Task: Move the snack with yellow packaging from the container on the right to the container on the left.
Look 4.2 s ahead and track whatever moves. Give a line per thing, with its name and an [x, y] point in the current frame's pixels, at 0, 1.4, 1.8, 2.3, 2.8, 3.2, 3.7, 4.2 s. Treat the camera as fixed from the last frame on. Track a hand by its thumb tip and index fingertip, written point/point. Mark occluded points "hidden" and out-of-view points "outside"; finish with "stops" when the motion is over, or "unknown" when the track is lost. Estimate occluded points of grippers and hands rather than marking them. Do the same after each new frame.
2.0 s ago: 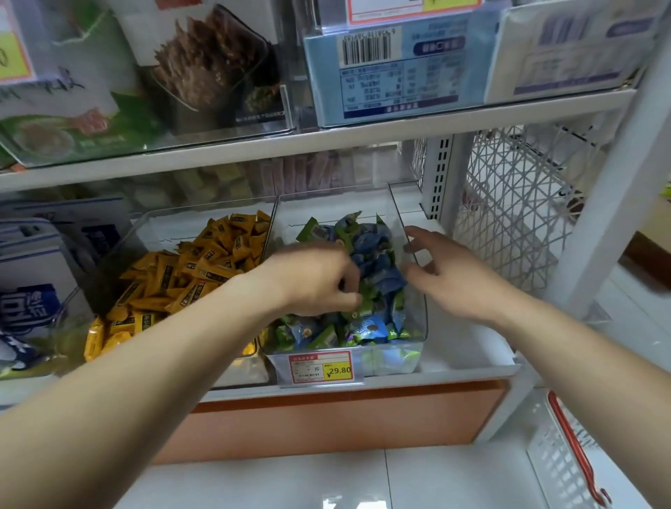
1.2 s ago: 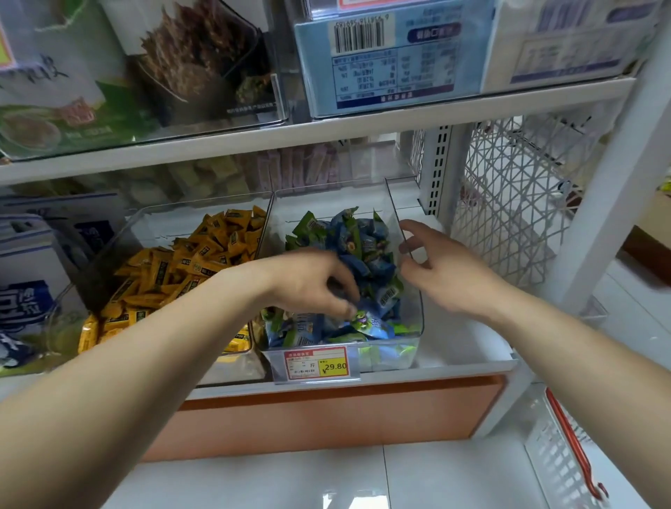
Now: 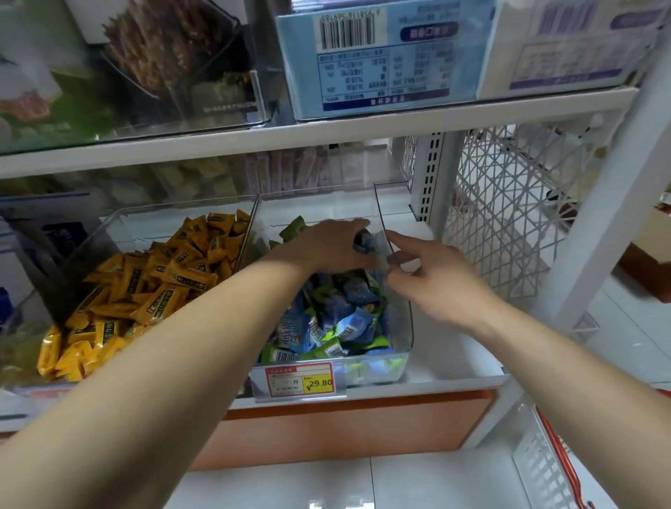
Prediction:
left hand: [381, 262]/[370, 225] [376, 295]/[373, 266] [376, 307]/[369, 276] [350, 233]/[343, 209] [372, 256]/[360, 262] [356, 272]/[359, 280] [354, 277]/[361, 276] [356, 278]/[349, 275]

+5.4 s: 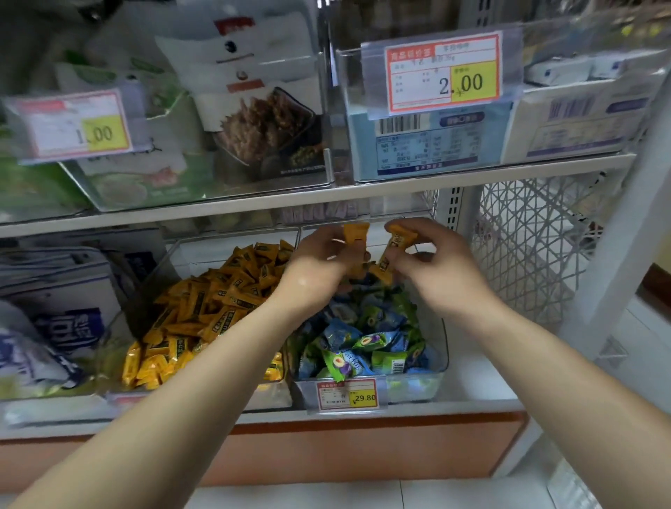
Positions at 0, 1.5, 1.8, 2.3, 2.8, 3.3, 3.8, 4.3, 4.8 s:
yellow snack packet: hidden hidden hidden [333, 288] [256, 274] hidden hidden hidden hidden
left hand: [361, 241]/[363, 239] [301, 338]/[282, 282] [302, 336]/[284, 281] [302, 331]/[284, 280] [271, 278]/[265, 255] [299, 323]/[290, 277] [301, 326]/[293, 280] [295, 324]/[290, 276] [259, 323]/[260, 279]
right hand: [386, 246]/[385, 222] [309, 304]/[304, 277] [330, 293]/[342, 296] [347, 275]/[333, 279] [330, 252]/[328, 243] [307, 317]/[313, 308] [345, 277]/[359, 279] [317, 329]/[312, 315] [311, 358]/[296, 321]

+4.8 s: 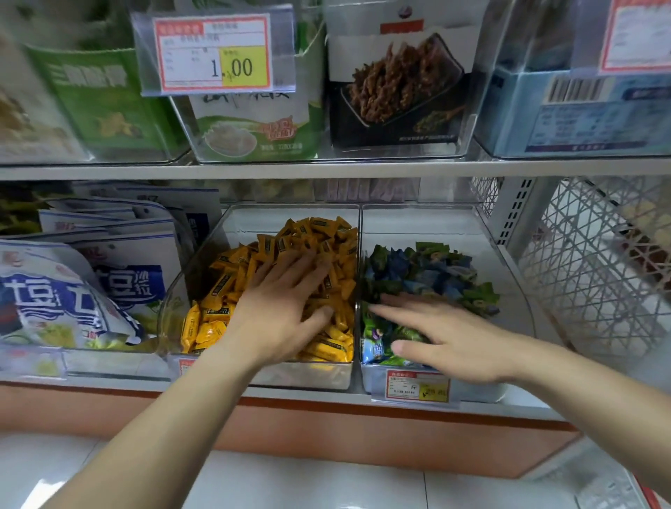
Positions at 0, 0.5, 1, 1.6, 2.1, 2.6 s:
left hand: [330, 301]/[329, 255] [315, 279]/[302, 225] [373, 322]/[362, 267] [317, 280]/[309, 239] [323, 312]/[310, 263] [324, 322]/[312, 269]
right hand: [390, 344]/[367, 303] [384, 290]/[381, 256] [436, 302]/[437, 275] [372, 322]/[373, 281] [396, 313]/[401, 268] [393, 319]/[397, 271]

